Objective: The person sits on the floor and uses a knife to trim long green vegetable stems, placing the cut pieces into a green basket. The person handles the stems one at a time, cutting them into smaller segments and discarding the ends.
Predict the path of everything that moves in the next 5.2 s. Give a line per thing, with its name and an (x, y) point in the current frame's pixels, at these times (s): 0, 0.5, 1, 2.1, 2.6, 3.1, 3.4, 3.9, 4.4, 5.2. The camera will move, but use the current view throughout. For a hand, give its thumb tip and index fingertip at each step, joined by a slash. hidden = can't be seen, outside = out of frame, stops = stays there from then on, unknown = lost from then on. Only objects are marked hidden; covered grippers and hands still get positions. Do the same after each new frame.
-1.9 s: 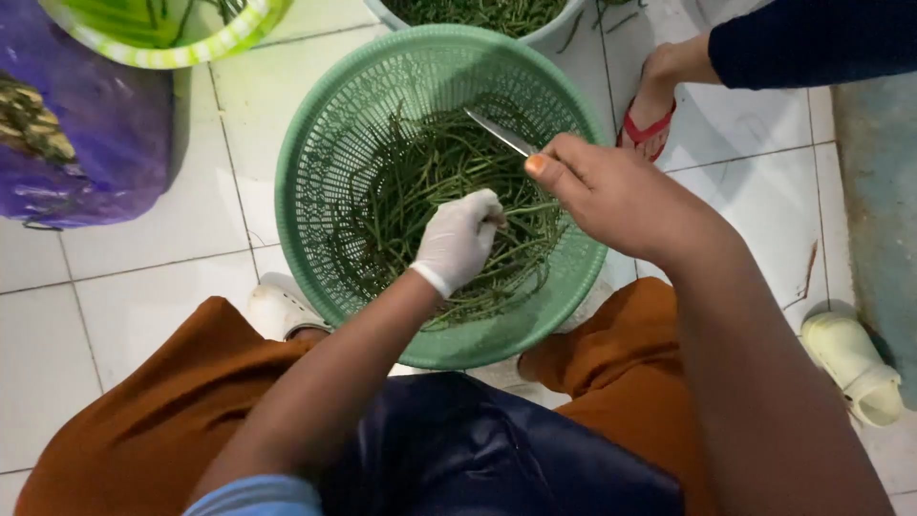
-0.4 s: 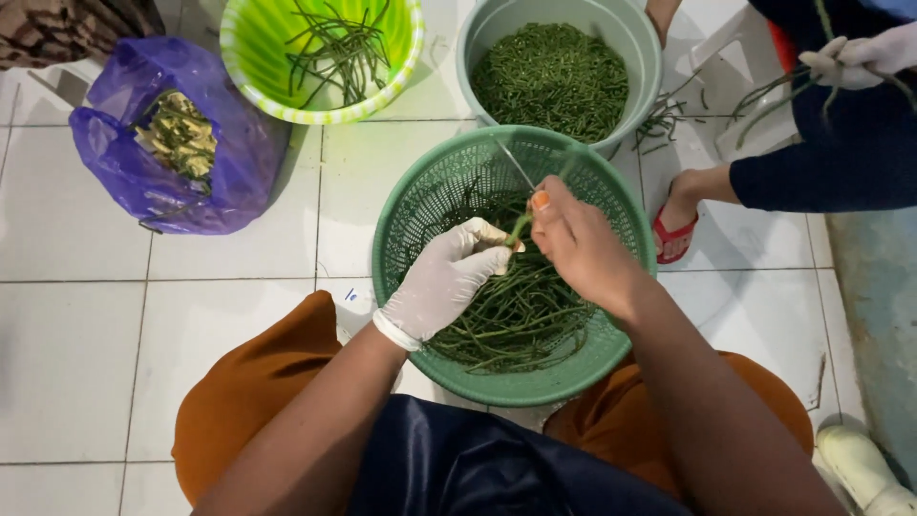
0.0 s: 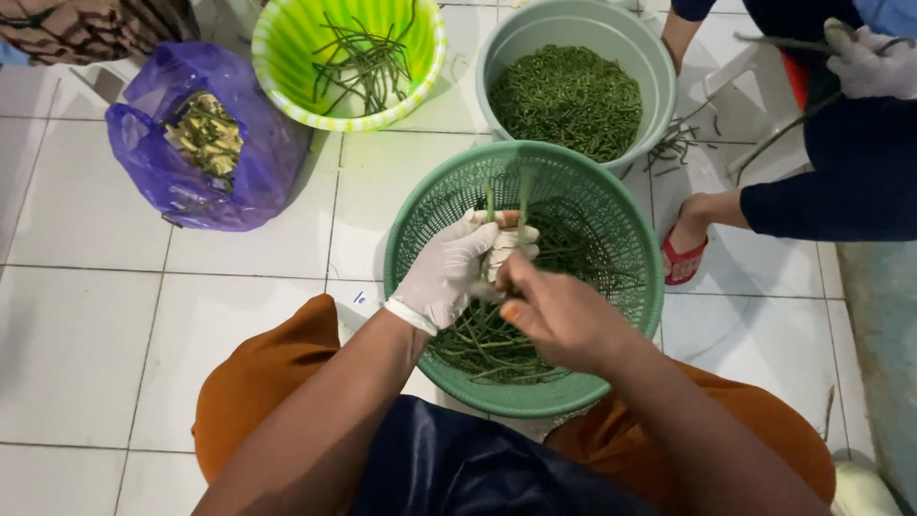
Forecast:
green-handled knife: (516, 294) (556, 250) (572, 222) (538, 291) (561, 271) (562, 265) (542, 269) (554, 280) (572, 293) (580, 278)
long green bean: (490, 255) (490, 256) (508, 271) (478, 237) (482, 228) (478, 230) (492, 232) (499, 242) (510, 263) (512, 256)
left hand: (501, 222)/(520, 211) (498, 221)/(508, 213) (523, 242)/(534, 239) (441, 173)/(459, 158) (433, 168)/(464, 142) (436, 175)/(457, 160) (477, 201)/(483, 187) (493, 215)/(486, 209) (502, 237)/(497, 217) (482, 232)/(491, 191)
right hand: (503, 315)/(508, 293) (575, 256)/(525, 234) (586, 218)/(555, 220) (533, 237)/(486, 275) (522, 261)/(514, 251) (533, 244)/(513, 245) (495, 269)/(502, 253) (519, 273)/(505, 276) (545, 284)/(513, 297) (546, 276)/(540, 275)

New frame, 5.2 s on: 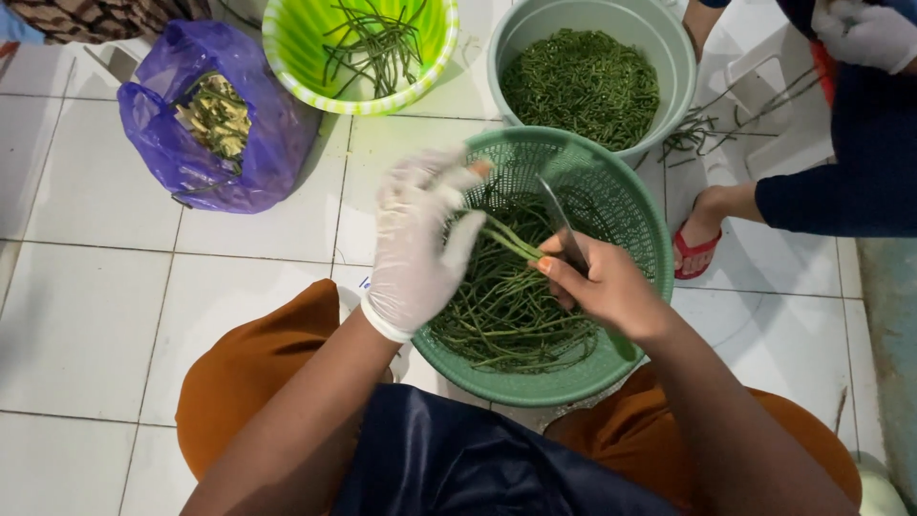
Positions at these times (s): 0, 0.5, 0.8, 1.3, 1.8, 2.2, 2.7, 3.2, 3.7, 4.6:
green-handled knife: (580, 264) (582, 264) (584, 262) (592, 249) (639, 242) (637, 245) (646, 258) (660, 265) (658, 266) (656, 243)
long green bean: (512, 241) (517, 263) (518, 273) (524, 285) (426, 184) hidden hidden hidden hidden hidden
left hand: (479, 215)/(488, 172) (494, 275)/(494, 272) (496, 280)/(494, 279) (497, 292)/(494, 290) (430, 206)/(416, 187) (452, 179)/(446, 178) (514, 354)/(503, 313) (491, 349)/(506, 318) (495, 343)/(511, 315) (544, 273)/(549, 280)
right hand: (546, 261)/(540, 261) (544, 266)/(539, 254) (544, 259)/(548, 251) (571, 255)/(576, 251) (623, 244)/(628, 229) (629, 250)/(631, 257) (632, 271)/(631, 254) (640, 267)/(645, 280) (636, 270)/(648, 276) (634, 234)/(612, 200)

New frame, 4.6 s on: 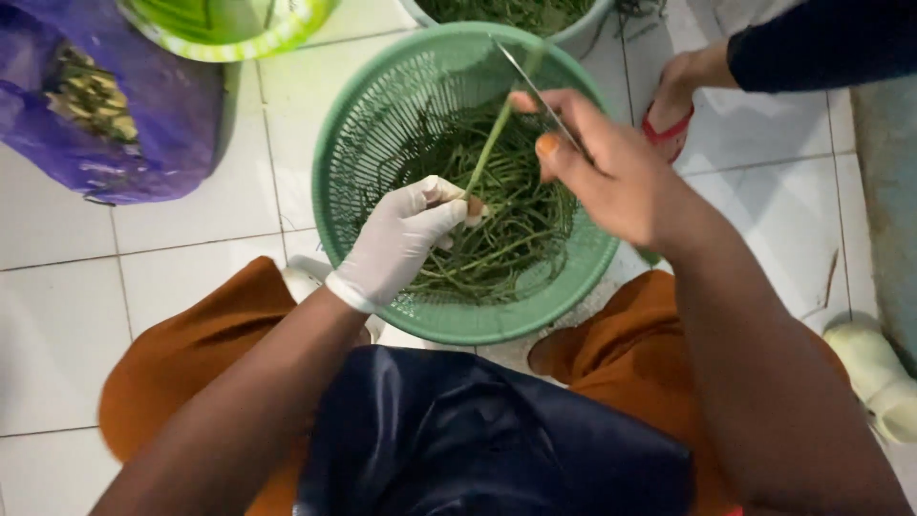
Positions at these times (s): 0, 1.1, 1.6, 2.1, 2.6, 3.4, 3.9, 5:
green-handled knife: (576, 146) (491, 155) (607, 103) (566, 144) (499, 182) (473, 190) (484, 190) (508, 141)
long green bean: (487, 149) (483, 151) (482, 170) (410, 148) (324, 184) (425, 206) (416, 195) (455, 198)
left hand: (466, 207)/(474, 213) (474, 218)/(475, 208) (462, 223)/(459, 222) (412, 191)/(411, 197) (264, 113)/(275, 123) (431, 204)/(442, 195) (435, 228)/(434, 220) (433, 246)/(432, 239)
right hand: (542, 141)/(519, 101) (485, 130)/(467, 161) (637, 39)/(571, 69) (563, 56)/(523, 106) (467, 171)/(466, 187) (452, 185)/(450, 183) (485, 145)/(449, 160) (490, 137)/(506, 152)

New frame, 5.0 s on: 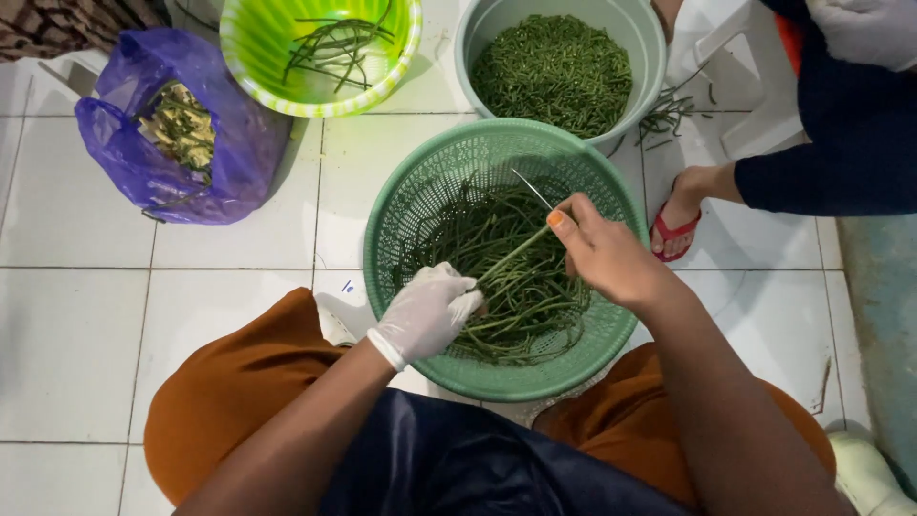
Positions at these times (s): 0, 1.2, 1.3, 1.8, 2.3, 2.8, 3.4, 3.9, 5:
green-handled knife: (563, 218) (604, 199) (606, 200) (627, 213) (622, 217) (626, 209) (621, 212) (612, 211) (507, 228)
handful of long green beans: hidden hidden hidden (506, 265) (509, 268) (530, 240) (519, 208) hidden hidden
long green bean: hidden hidden hidden hidden hidden hidden hidden (520, 254) (450, 175)
left hand: (482, 297)/(477, 292) (447, 147)/(438, 160) (461, 158)/(452, 173) (512, 305)/(482, 261) (494, 301)/(493, 280) (508, 273)/(519, 263) (488, 299)/(489, 293) (527, 276)/(530, 275) (389, 193)/(410, 186)
right hand: (553, 212)/(557, 226) (592, 196)/(600, 219) (593, 197)/(600, 215) (609, 208)/(629, 231) (599, 213)/(624, 233) (605, 207)/(627, 224) (600, 211)/(627, 233) (593, 212)/(612, 225) (473, 243)/(463, 240)

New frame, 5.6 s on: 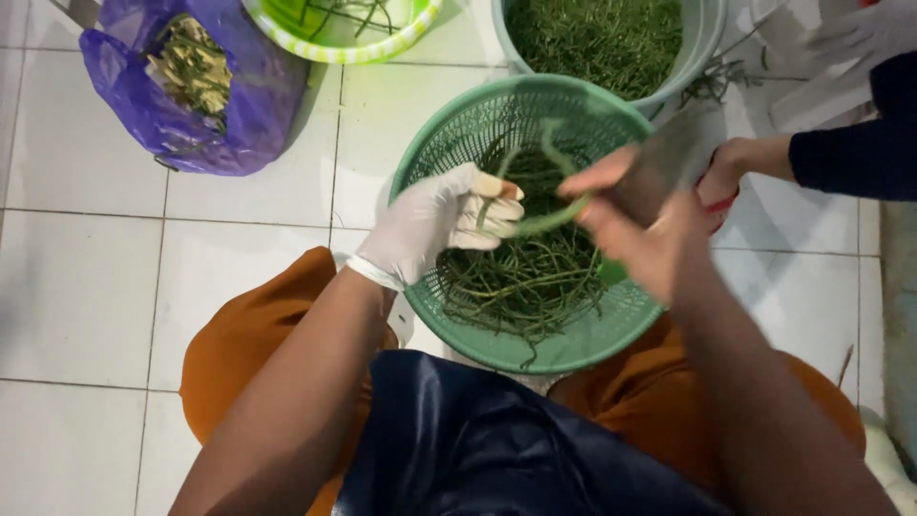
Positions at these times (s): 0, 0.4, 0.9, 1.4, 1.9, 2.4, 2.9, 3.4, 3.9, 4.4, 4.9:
green-handled knife: (648, 186) (513, 330) (503, 304) (566, 188) (562, 199) (562, 205) (590, 206) (571, 217) (563, 214) (588, 208) (591, 186)
long green bean: (537, 224) (489, 176) (448, 145) (507, 212) (519, 222) (523, 225) (514, 217) (522, 220) (533, 238) (528, 206) (536, 195)
left hand: (477, 170)/(513, 191) (498, 177)/(507, 172) (452, 148)/(474, 151) (488, 246)/(494, 255) (495, 252)/(501, 266) (508, 247)/(510, 267) (498, 242)/(497, 261) (498, 247)/(502, 265) (519, 265)/(518, 284) (509, 230)/(526, 245) (530, 220)/(507, 211)
right hand: (580, 206)/(567, 191) (503, 326)/(484, 318) (486, 312)/(473, 281) (578, 188)/(540, 153) (572, 183)/(547, 191) (569, 169)/(547, 200) (593, 143)/(562, 219) (562, 166)/(547, 221) (556, 159)/(543, 212) (581, 146)/(547, 178) (541, 188)/(536, 190)

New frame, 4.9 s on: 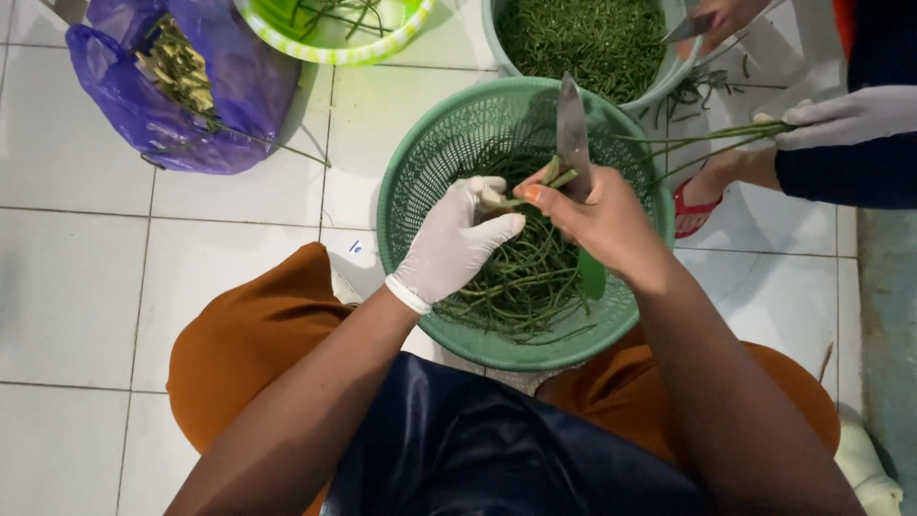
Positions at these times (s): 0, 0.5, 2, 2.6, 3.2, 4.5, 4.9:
green-handled knife: (577, 186) (582, 201) (689, 176) (593, 195) (530, 231) (657, 165) (612, 178)
long green bean: hidden hidden (576, 212) (544, 194) (500, 180) (534, 204) (531, 237)
left hand: (518, 219)/(496, 211) (539, 238)/(527, 230) (551, 233)/(560, 252) (543, 241)/(555, 254) (509, 182)/(519, 150) (513, 226)/(523, 216) (502, 257)/(516, 252)
right hand: (528, 188)/(524, 190) (532, 204)/(538, 197) (655, 166)/(633, 168) (542, 178)/(536, 187) (490, 223)/(500, 222) (681, 124)/(624, 139) (616, 174)/(578, 162)

